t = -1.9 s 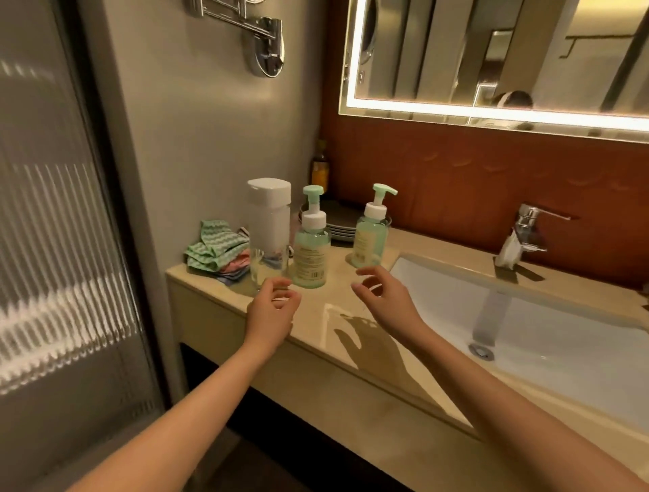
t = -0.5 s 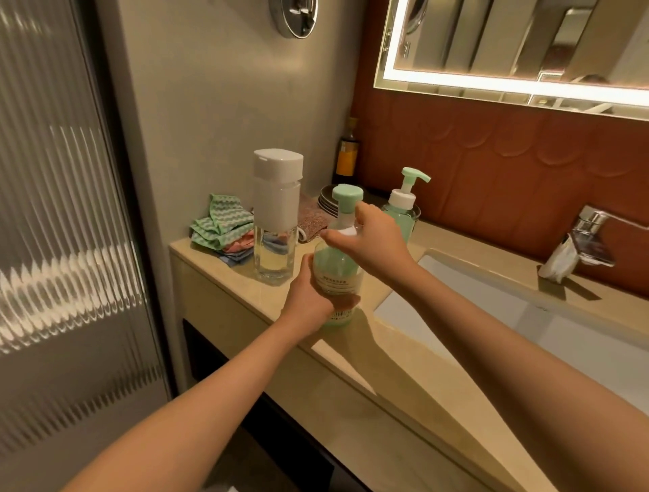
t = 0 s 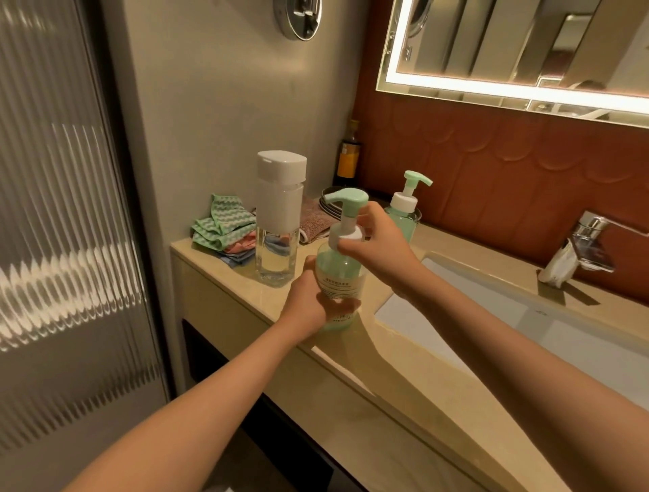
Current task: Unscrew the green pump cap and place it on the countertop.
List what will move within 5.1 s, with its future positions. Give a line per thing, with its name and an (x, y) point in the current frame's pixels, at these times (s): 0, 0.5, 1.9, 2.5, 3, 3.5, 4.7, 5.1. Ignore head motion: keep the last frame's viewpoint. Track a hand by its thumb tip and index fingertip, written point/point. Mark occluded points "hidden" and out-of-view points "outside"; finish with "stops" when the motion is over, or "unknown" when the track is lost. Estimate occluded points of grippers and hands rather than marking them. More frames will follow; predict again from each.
green soap bottle: (340, 284) (339, 283) (337, 283) (338, 282) (337, 283) (337, 284) (327, 275) (308, 274)
green and white pump cap: (348, 217) (352, 217) (351, 216) (351, 216) (353, 217) (350, 217) (408, 222) (336, 239)
left hand: (359, 300)/(331, 262) (358, 300)/(334, 262) (357, 303)/(331, 261) (357, 305)/(330, 259) (356, 306)/(331, 263) (356, 306)/(331, 261) (352, 303)/(311, 244) (326, 306)/(292, 253)
right hand: (332, 242)/(345, 207) (332, 236)/(353, 195) (326, 234)/(353, 207) (329, 238)/(353, 206) (332, 243)/(357, 206) (336, 248)/(359, 199) (384, 230)/(392, 226) (327, 247)/(335, 258)

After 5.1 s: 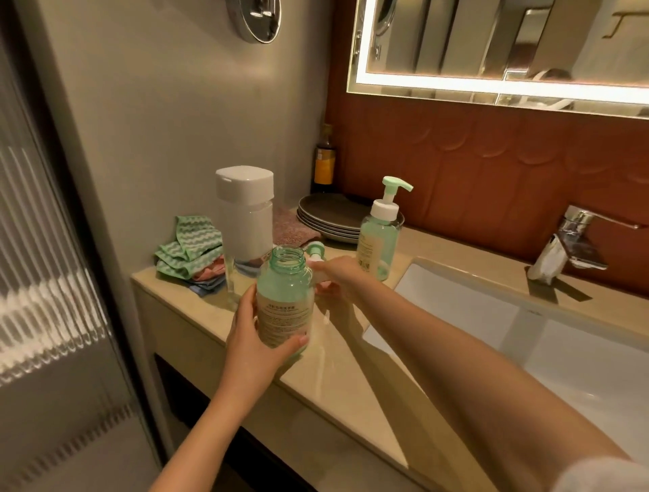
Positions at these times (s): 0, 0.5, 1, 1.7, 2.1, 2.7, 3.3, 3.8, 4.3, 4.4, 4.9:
green soap bottle: (285, 301) (305, 290) (294, 277) stops
green soap bottle: (376, 249) (376, 249) (375, 247) (369, 313) (373, 321) (367, 333) (365, 331) (365, 331) (365, 333) stops
green and white pump cap: (388, 199) (388, 199) (383, 197) (368, 232) (375, 238) (370, 242) stops
left hand: (308, 336)/(266, 279) (314, 326)/(277, 276) (301, 315)/(285, 292) (372, 330)/(337, 276) (379, 333)/(345, 282) (375, 333)/(342, 282) (374, 333)/(342, 290) stops
right hand: (307, 265)/(317, 275) (367, 226)/(369, 227) (360, 210)/(378, 199) (339, 249)/(357, 241) (358, 265)/(365, 235) (357, 268)/(371, 223) (354, 255)/(389, 217) (345, 260)/(385, 219) (348, 259)/(380, 228) (355, 261)/(375, 227) (349, 270)/(370, 228)

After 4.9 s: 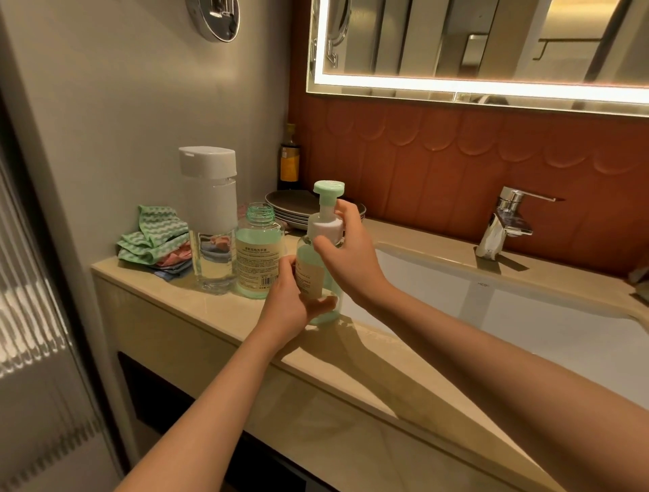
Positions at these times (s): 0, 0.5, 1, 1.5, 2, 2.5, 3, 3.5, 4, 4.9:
green soap bottle: (318, 279) (318, 279) (317, 279) (317, 278) (318, 279) (317, 278) (316, 279) (316, 275) (310, 276) (308, 250)
green and white pump cap: (327, 211) (327, 209) (326, 210) (326, 209) (326, 208) (324, 208) (322, 209) (326, 193) (386, 131) (332, 244)
left hand: (335, 295)/(306, 261) (335, 297)/(306, 259) (335, 294)/(304, 260) (334, 296)/(303, 258) (335, 295)/(302, 259) (333, 294)/(302, 256) (331, 294)/(301, 255) (330, 295)/(299, 256) (325, 300)/(298, 256) (320, 271)/(287, 230)
right hand: (310, 236)/(328, 199) (305, 226)/(321, 197) (298, 228)/(327, 196) (298, 224)/(334, 186) (293, 224)/(335, 182) (298, 229)/(335, 191) (302, 228)/(328, 191) (302, 218)/(319, 191) (365, 130)/(375, 134) (333, 232)/(339, 246)

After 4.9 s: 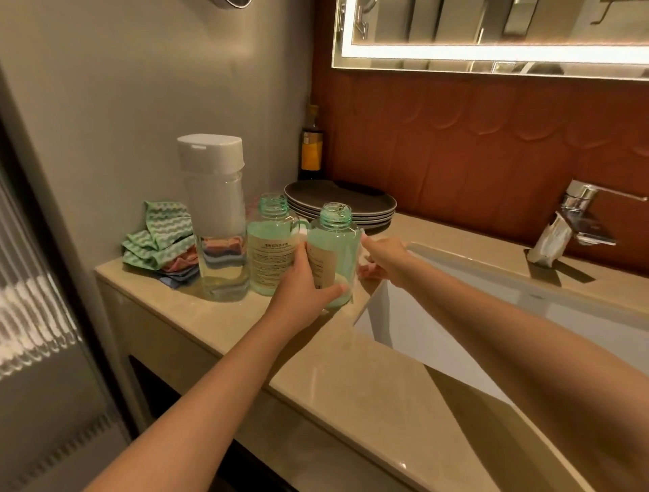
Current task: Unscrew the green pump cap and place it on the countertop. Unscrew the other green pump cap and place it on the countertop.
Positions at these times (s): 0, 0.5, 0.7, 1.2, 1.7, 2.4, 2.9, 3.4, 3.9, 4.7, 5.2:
tall white and clear bottle: (218, 235) (218, 235) (218, 235) (224, 233) (207, 249) (240, 268) (266, 266) stops
white bottle lid: (211, 153) (211, 153) (211, 153) (216, 151) (197, 158) (232, 172) (261, 170) stops
left hand: (345, 283)/(308, 232) (337, 286)/(308, 232) (300, 280)/(293, 253) (246, 264)/(195, 212) (236, 271)/(199, 250) (270, 298)/(235, 279) (296, 302)/(247, 246) (295, 304)/(252, 245) (295, 307)/(250, 246) (298, 309)/(250, 249) (296, 310)/(255, 253)
right hand: (361, 233)/(367, 249) (363, 253)/(368, 256) (361, 266)/(371, 255) (328, 271)/(356, 261) (331, 279)/(354, 265) (286, 165)/(296, 173) (216, 156)/(239, 155) (206, 152)/(262, 162) (205, 161)/(261, 167) (175, 153)/(221, 122) (173, 150)/(222, 122)

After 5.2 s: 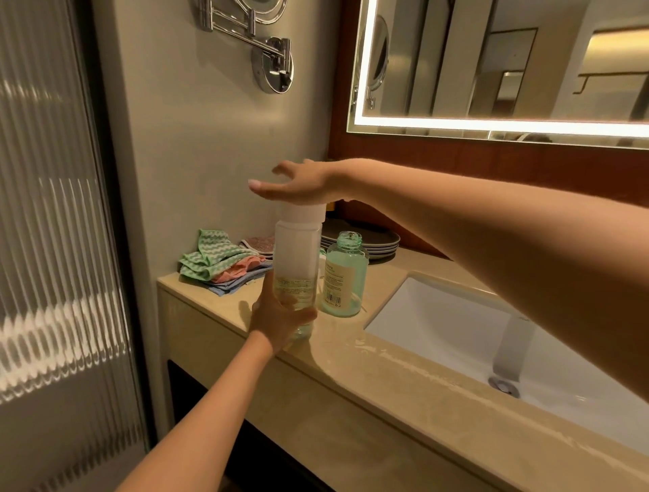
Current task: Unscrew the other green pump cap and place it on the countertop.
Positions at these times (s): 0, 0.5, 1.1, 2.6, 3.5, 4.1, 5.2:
right hand: (254, 188)/(276, 172) (253, 186)/(280, 163) (254, 194)/(291, 188) (260, 185)/(304, 189) (254, 198)/(269, 170) (260, 185)/(294, 184) (265, 193)/(290, 191)

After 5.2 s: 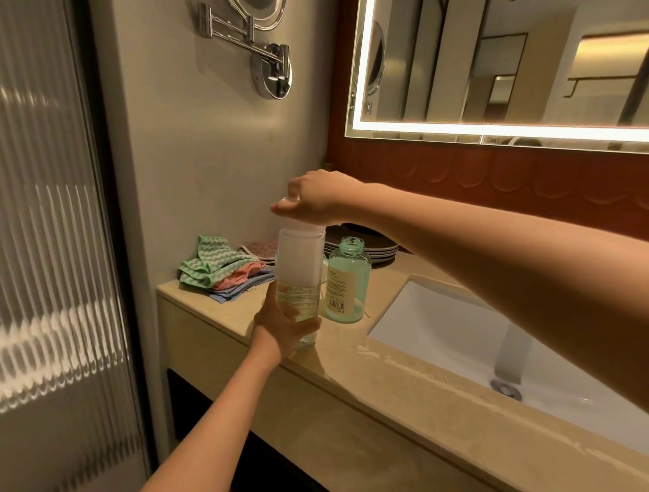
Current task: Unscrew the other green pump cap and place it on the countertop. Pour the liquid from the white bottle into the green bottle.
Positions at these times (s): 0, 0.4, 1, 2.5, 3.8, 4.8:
tall white and clear bottle: (299, 283) (298, 283) (299, 282) (298, 281) (295, 274) (283, 278)
white bottle lid: (302, 213) (303, 213) (303, 211) (303, 212) (383, 285) (387, 287)
left hand: (320, 320)/(293, 281) (319, 319)/(291, 281) (321, 319)/(291, 282) (321, 320)/(292, 279) (319, 317)/(295, 300) (306, 316)/(276, 278)
right hand: (269, 200)/(293, 198) (263, 198)/(299, 192) (272, 199)/(304, 204) (261, 201)/(296, 191) (373, 294)/(383, 271) (321, 274)/(343, 248)

